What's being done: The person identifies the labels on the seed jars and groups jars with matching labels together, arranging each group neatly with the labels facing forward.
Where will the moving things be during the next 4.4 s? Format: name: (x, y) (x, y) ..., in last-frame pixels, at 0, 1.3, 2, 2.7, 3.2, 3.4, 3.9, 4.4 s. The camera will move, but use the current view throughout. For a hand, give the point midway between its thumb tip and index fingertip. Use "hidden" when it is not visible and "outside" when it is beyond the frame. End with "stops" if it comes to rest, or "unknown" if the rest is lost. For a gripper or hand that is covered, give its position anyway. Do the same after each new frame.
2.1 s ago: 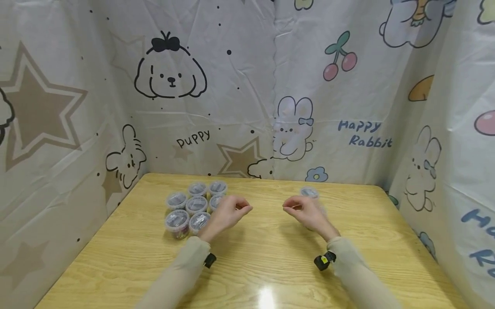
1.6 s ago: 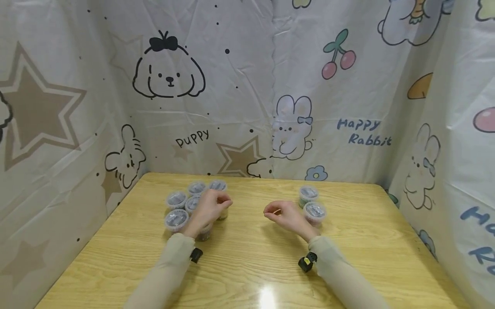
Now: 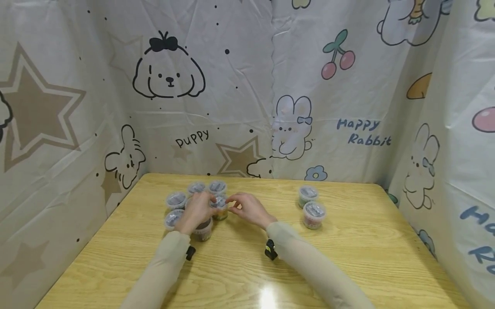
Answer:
clear lidded jar with yellow contents: (220, 207) (230, 204) (248, 208) (254, 206) (258, 206) (260, 205) (260, 203) (262, 201)
left hand: (220, 204) (229, 204) (245, 206) (252, 204) (255, 201) (256, 200) (256, 198) (258, 196)
right hand: (227, 204) (234, 204) (252, 206) (259, 203) (263, 202) (265, 200) (265, 196) (265, 196)

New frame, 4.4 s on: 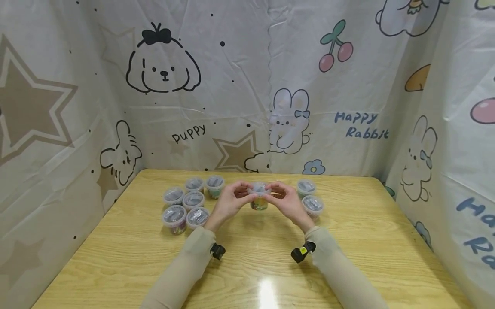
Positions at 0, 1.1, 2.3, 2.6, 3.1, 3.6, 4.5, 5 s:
left hand: (255, 192) (252, 192) (250, 194) (250, 192) (252, 192) (251, 192) (255, 195) (261, 199)
right hand: (263, 191) (261, 190) (259, 191) (260, 192) (261, 192) (263, 190) (266, 192) (273, 198)

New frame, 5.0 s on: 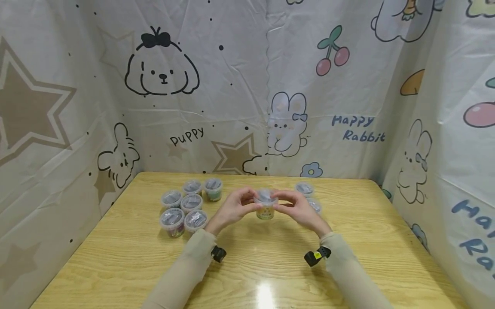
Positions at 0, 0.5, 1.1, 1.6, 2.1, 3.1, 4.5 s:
clear lidded jar with yellow contents: (265, 204) (277, 204) (292, 212) (306, 220) (312, 232) (319, 233) (318, 234)
left hand: (260, 202) (272, 201) (286, 211) (298, 221) (305, 229) (311, 230) (255, 213)
right hand: (271, 200) (284, 202) (299, 210) (313, 222) (322, 232) (327, 233) (284, 208)

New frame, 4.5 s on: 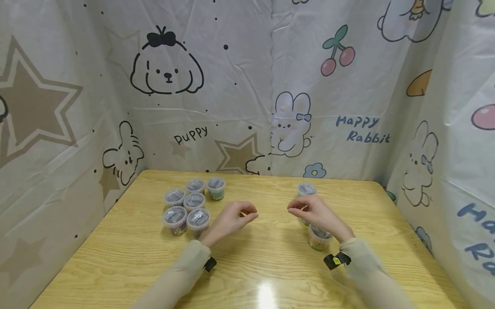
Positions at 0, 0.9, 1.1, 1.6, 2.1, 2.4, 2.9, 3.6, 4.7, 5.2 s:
clear lidded jar with purple label: (198, 222) (198, 222) (198, 222) (201, 224) (200, 223) (201, 223) (203, 223) (221, 215) (244, 204) (247, 205)
left hand: (257, 213) (218, 212) (209, 214) (199, 223) (198, 224) (197, 226) (199, 223) (219, 215) (242, 204) (245, 202)
right hand: (286, 209) (245, 219) (239, 220) (219, 220) (208, 220) (207, 222) (210, 221) (228, 212) (251, 201) (255, 202)

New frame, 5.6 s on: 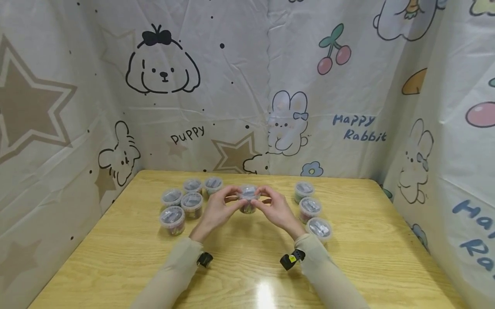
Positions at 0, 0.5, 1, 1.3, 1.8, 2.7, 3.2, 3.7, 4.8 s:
clear lidded jar with purple label: (247, 199) (248, 199) (250, 199) (249, 199) (248, 202) (248, 203) (250, 204) (250, 201) (259, 203)
left hand: (244, 196) (246, 197) (244, 196) (245, 196) (243, 200) (244, 200) (244, 200) (246, 199) (256, 200)
right hand: (253, 197) (252, 197) (254, 193) (254, 195) (255, 198) (255, 198) (258, 198) (256, 197) (266, 201)

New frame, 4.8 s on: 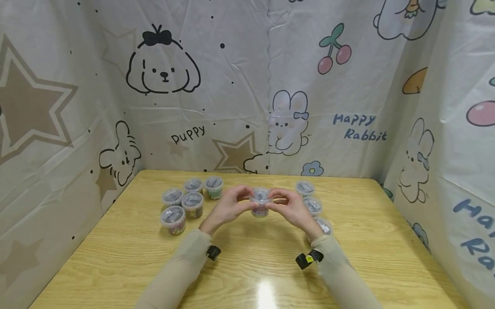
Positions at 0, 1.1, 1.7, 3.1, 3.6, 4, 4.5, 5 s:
clear lidded jar with purple label: (260, 203) (280, 205) (286, 208) stops
left hand: (256, 200) (277, 204) (281, 208) (280, 209) (280, 209) (274, 203) (253, 202) (237, 206)
right hand: (266, 200) (285, 203) (290, 207) (288, 211) (287, 209) (279, 203) (263, 204) (245, 208)

